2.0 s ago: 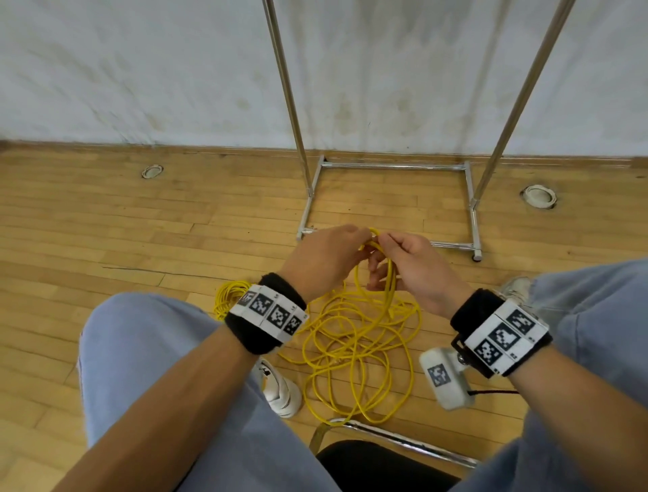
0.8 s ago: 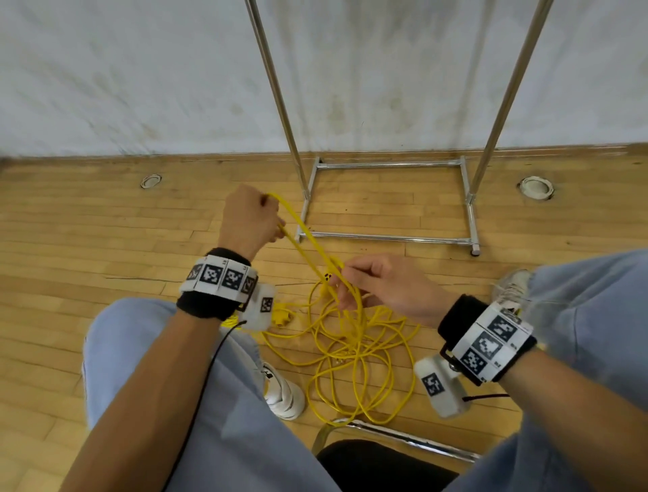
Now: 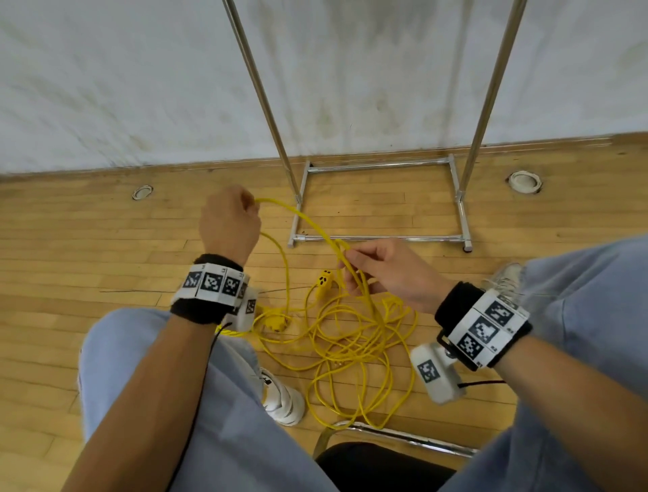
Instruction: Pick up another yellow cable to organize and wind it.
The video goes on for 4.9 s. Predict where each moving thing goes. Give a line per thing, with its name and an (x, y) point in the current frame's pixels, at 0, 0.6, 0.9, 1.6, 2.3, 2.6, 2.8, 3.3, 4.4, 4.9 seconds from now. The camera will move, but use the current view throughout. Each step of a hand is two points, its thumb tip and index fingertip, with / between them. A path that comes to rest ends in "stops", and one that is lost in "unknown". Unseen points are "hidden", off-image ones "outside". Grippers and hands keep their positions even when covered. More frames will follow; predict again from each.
left hand: (257, 199)/(254, 197) (290, 185)/(293, 197) (301, 226)/(301, 210) (270, 211)/(264, 198) (230, 165)/(247, 186) (251, 185)/(259, 193) (313, 209)/(313, 193) (347, 242)/(335, 245) (324, 358)/(322, 337) (320, 357)/(318, 359)
right hand: (351, 253)/(342, 270) (365, 236)/(356, 255) (365, 234)/(357, 251) (366, 235)/(355, 250) (361, 235)/(352, 253) (371, 221)/(360, 239) (366, 221)/(358, 241) (386, 194)/(370, 206) (355, 235)/(355, 236) (341, 256)/(337, 260)

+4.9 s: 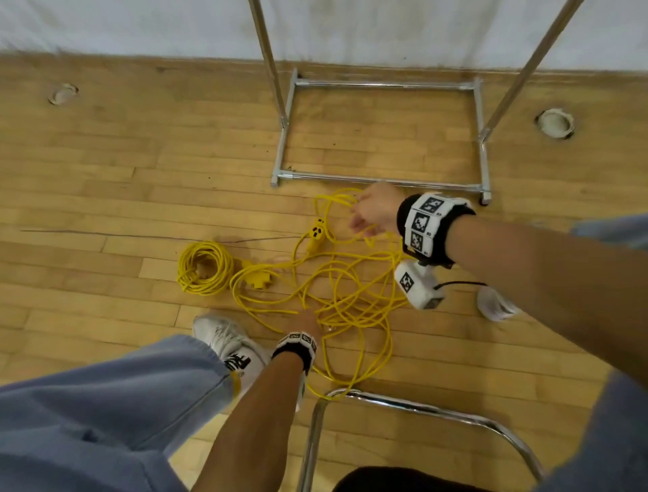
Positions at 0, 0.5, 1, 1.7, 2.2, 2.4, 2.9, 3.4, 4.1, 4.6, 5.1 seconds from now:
long yellow extension cable: (349, 299) (377, 265) (481, 273) (524, 233) (477, 276) (480, 261) (475, 248) (470, 258) (474, 329) (392, 342) (386, 363)
left hand: (314, 322)/(311, 323) (365, 248)/(341, 228) (505, 149)/(443, 104) outside outside (450, 135)/(436, 124) (399, 249)/(383, 237) (395, 282)/(372, 250) outside (353, 188)/(377, 260) (357, 137)/(372, 141)
right hand: (356, 211)/(351, 216) (454, 2)/(440, 14) outside (543, 126)/(585, 100) outside outside outside outside (505, 2)/(445, 75) (450, 20)/(442, 16) (396, 188)/(368, 202)

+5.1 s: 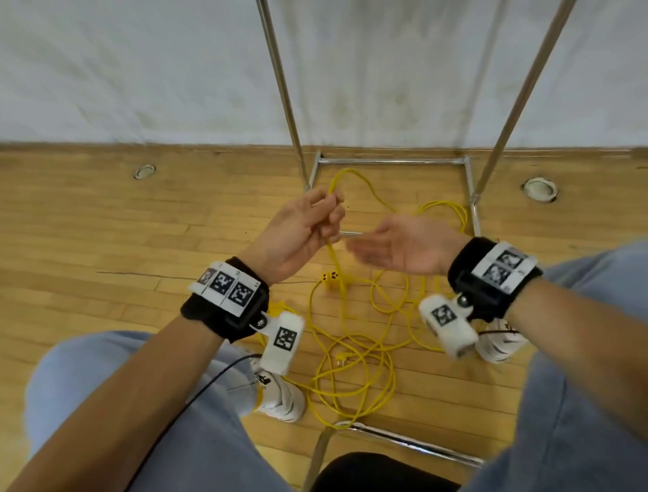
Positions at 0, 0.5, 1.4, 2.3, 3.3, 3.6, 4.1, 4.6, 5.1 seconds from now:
long yellow extension cable: (354, 343) (375, 340) (380, 337) (376, 332) (375, 332) (368, 361) (375, 336) (373, 365) (370, 343)
left hand: (335, 202)/(343, 205) (344, 209)/(376, 246) (354, 221)/(381, 257) (376, 247)/(387, 283) (359, 216)/(386, 261) (369, 239)/(381, 245) (372, 293)/(388, 294) (367, 231)/(385, 241) (383, 296)/(394, 307)
right hand: (365, 232)/(349, 242) (352, 253)/(345, 257) (381, 220)/(376, 215) (409, 197)/(403, 186) (393, 199)/(383, 183) (356, 352)/(343, 349) (424, 204)/(413, 204) (352, 349)/(341, 348) (419, 209)/(414, 209)

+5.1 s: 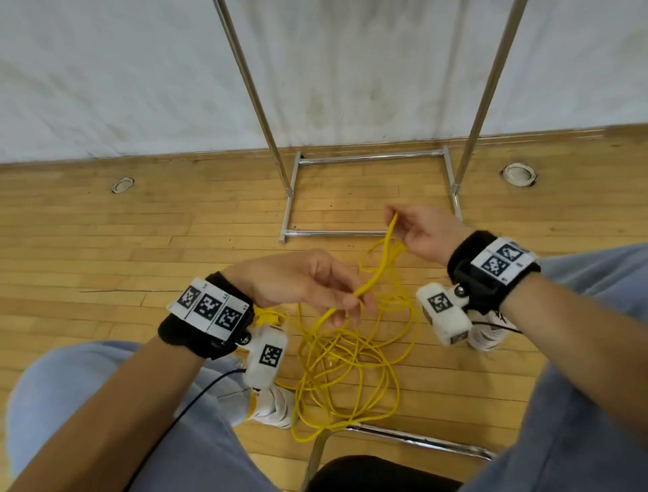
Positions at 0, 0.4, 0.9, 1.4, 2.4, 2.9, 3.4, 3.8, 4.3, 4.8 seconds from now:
long yellow extension cable: (349, 345) (350, 351) (349, 350) (349, 345) (351, 352) (350, 342) (347, 344) (345, 335) (348, 331) (347, 326)
left hand: (355, 297)/(369, 307) (335, 212)/(365, 237) (323, 218)/(333, 232) (349, 241)/(343, 269) (379, 285)/(385, 318) (306, 196)/(339, 218) (337, 224)/(339, 261) (307, 197)/(317, 220) (313, 236)/(311, 238) (342, 254)/(345, 260)
right hand: (392, 205)/(387, 206) (334, 294)/(331, 279) (347, 246)/(337, 256) (388, 224)/(377, 229) (366, 227)/(357, 227) (334, 262)/(322, 260) (325, 250)/(325, 261) (366, 200)/(353, 218) (369, 189)/(356, 209) (372, 170)/(359, 189)

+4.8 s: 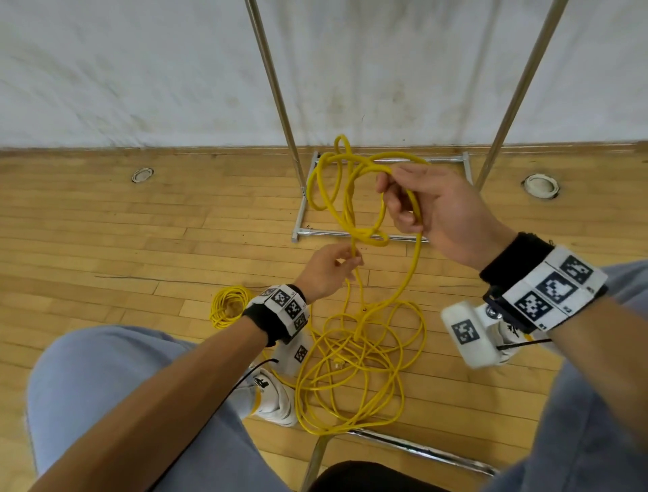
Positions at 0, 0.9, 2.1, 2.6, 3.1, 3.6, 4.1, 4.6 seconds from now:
long yellow extension cable: (359, 330) (360, 333) (354, 341) (354, 337) (358, 337) (347, 339) (362, 330) (378, 321)
left hand: (357, 257)/(360, 263) (347, 216)/(354, 209) (329, 172)/(341, 182) (357, 256)/(362, 247) (340, 206)/(344, 212) (286, 190)/(292, 196) (312, 239)/(310, 240) (354, 229)/(365, 219)
right hand: (396, 174)/(382, 192) (373, 211)/(367, 226) (335, 273)/(350, 273) (356, 222)/(359, 231) (367, 223)/(368, 226) (352, 236)/(353, 240) (375, 209)/(380, 221) (397, 180)/(406, 196)

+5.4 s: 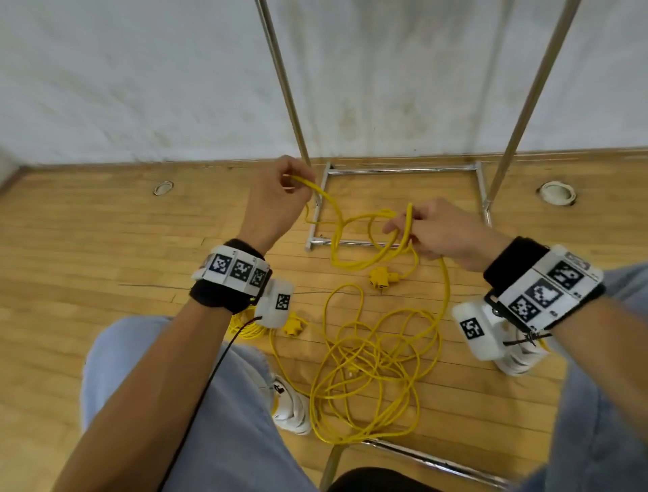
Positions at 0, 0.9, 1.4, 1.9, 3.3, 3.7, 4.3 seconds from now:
long yellow extension cable: (370, 340) (371, 343) (378, 332) (389, 344) (383, 344) (386, 339) (384, 335)
left hand: (308, 192)/(314, 179) (335, 216)/(331, 211) (347, 235)/(360, 257) (339, 181)/(347, 178) (366, 212)/(369, 216) (405, 238)/(398, 245) (396, 260)/(387, 270)
right hand: (401, 222)/(388, 236) (349, 227)/(356, 244) (389, 219)/(403, 245) (394, 248)/(401, 270) (390, 257)/(424, 256) (410, 188)/(389, 213) (421, 186)/(415, 197)

